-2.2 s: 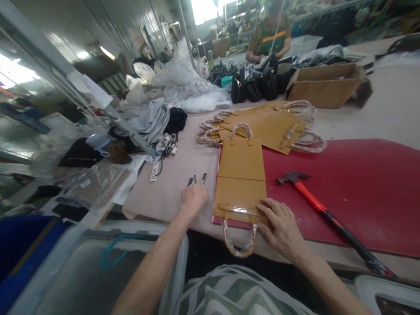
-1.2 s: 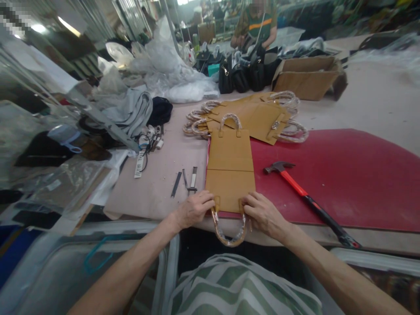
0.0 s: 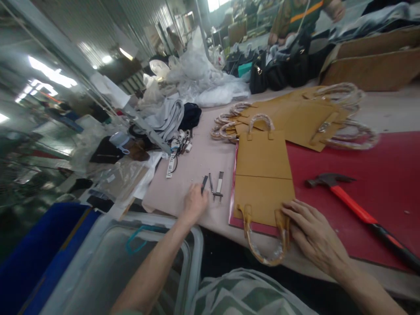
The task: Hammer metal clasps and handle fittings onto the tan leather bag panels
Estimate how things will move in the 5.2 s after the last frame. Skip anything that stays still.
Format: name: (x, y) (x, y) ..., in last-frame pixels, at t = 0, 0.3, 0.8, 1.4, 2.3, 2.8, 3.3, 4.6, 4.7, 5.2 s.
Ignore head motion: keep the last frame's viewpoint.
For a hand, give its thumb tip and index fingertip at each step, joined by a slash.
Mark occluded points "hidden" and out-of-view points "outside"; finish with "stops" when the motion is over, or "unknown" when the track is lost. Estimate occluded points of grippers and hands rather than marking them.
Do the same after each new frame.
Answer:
flat dark steel punch: (203, 185) (206, 185) (216, 181) (260, 167) (269, 176) (277, 179) (279, 184) (285, 188) (287, 188) (290, 188)
left hand: (206, 193)/(206, 190) (202, 194)/(200, 194) (213, 190)/(210, 189) (255, 204)/(251, 199) (254, 207)/(255, 204) (256, 209)/(260, 206) (256, 208)/(259, 206) (259, 209)/(261, 206) (261, 210)/(262, 207) (262, 210)/(265, 208)

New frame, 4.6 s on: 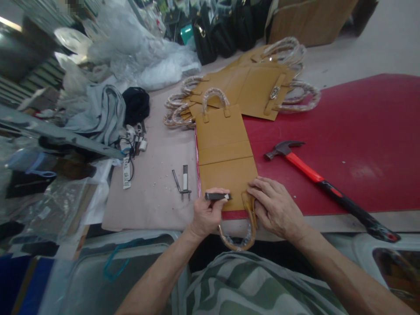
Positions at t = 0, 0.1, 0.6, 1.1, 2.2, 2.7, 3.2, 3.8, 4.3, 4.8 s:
claw hammer with red and black handle: (321, 181) (321, 181) (321, 181) (321, 181) (321, 181) (321, 181) (321, 181) (321, 181) (319, 185) (330, 174)
flat dark steel punch: (217, 196) (220, 197) (221, 196) (224, 195) (213, 199) (215, 199) (218, 196) (221, 192) (223, 195) (224, 190)
right hand: (257, 202)/(247, 192) (257, 201)/(247, 192) (257, 201)/(246, 193) (257, 201)/(247, 192) (256, 201)/(247, 191) (257, 201)/(247, 192) (257, 201)/(246, 192) (271, 198)/(263, 192) (317, 191)/(323, 192) (307, 187)/(320, 205)

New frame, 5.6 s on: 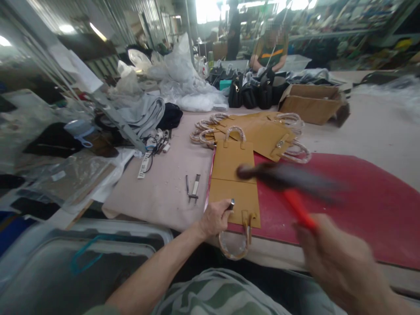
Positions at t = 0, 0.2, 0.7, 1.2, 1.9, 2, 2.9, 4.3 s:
claw hammer with red and black handle: (294, 220) (291, 224) (257, 205) (257, 208) (256, 208) (256, 208) (257, 206) (300, 240)
flat dark steel punch: (231, 205) (231, 205) (228, 211) (223, 205) (228, 204) (229, 204) (232, 205) (235, 208)

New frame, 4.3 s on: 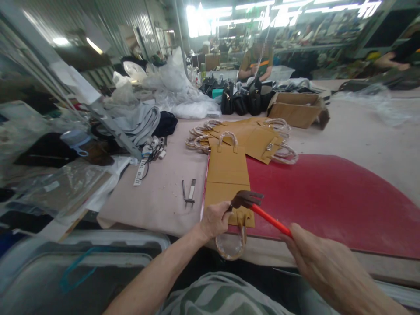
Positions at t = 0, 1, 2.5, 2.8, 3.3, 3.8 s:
claw hammer with red and black handle: (287, 232) (278, 208) stops
flat dark steel punch: (230, 208) (202, 185) (171, 192) stops
thin round steel punch: hidden hidden (214, 194) (220, 199) (223, 203) (224, 204)
left hand: (228, 212)/(232, 210) (208, 187)/(208, 186) (220, 193)/(215, 191) (224, 199)/(225, 202) (225, 204)/(228, 208) (225, 205)/(229, 209)
right hand: (292, 235)/(298, 243) (234, 217)/(234, 203) stops

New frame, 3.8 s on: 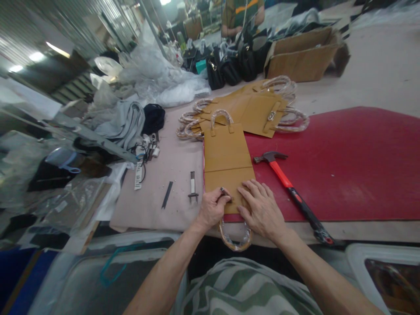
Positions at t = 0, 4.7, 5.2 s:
right hand: (240, 205)/(237, 190) outside outside

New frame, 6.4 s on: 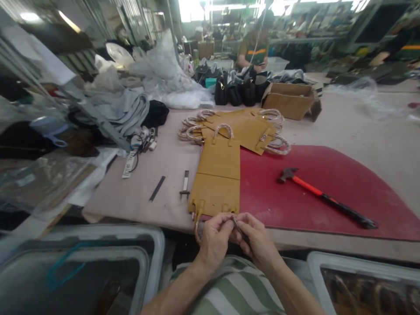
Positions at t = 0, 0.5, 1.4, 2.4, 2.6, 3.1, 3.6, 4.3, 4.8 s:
tan leather bag panel with handles: (219, 177) (222, 174) (228, 171) (225, 171) (225, 174) stops
claw hammer with red and black handle: (320, 194) (320, 194) (320, 194) (320, 194) (320, 194) (320, 194) (317, 191) (293, 190) (282, 209)
thin round steel punch: (237, 227) (256, 220) (230, 223) (203, 187) (214, 192) (221, 197) (222, 200) (225, 200) (226, 200)
left hand: (231, 218)/(236, 220) (215, 245)/(225, 239) (233, 223)/(237, 226) (203, 183)/(203, 185) (215, 188)/(215, 189) (222, 194)/(224, 196) (226, 201)/(228, 203) stops
right hand: (235, 216)/(238, 223) (251, 217)/(254, 219) (235, 223)/(236, 233) (240, 218)/(242, 219) (238, 221)/(242, 224) (254, 218)/(255, 221) (312, 191)/(319, 192) (285, 192)/(291, 207) (278, 211)/(287, 221)

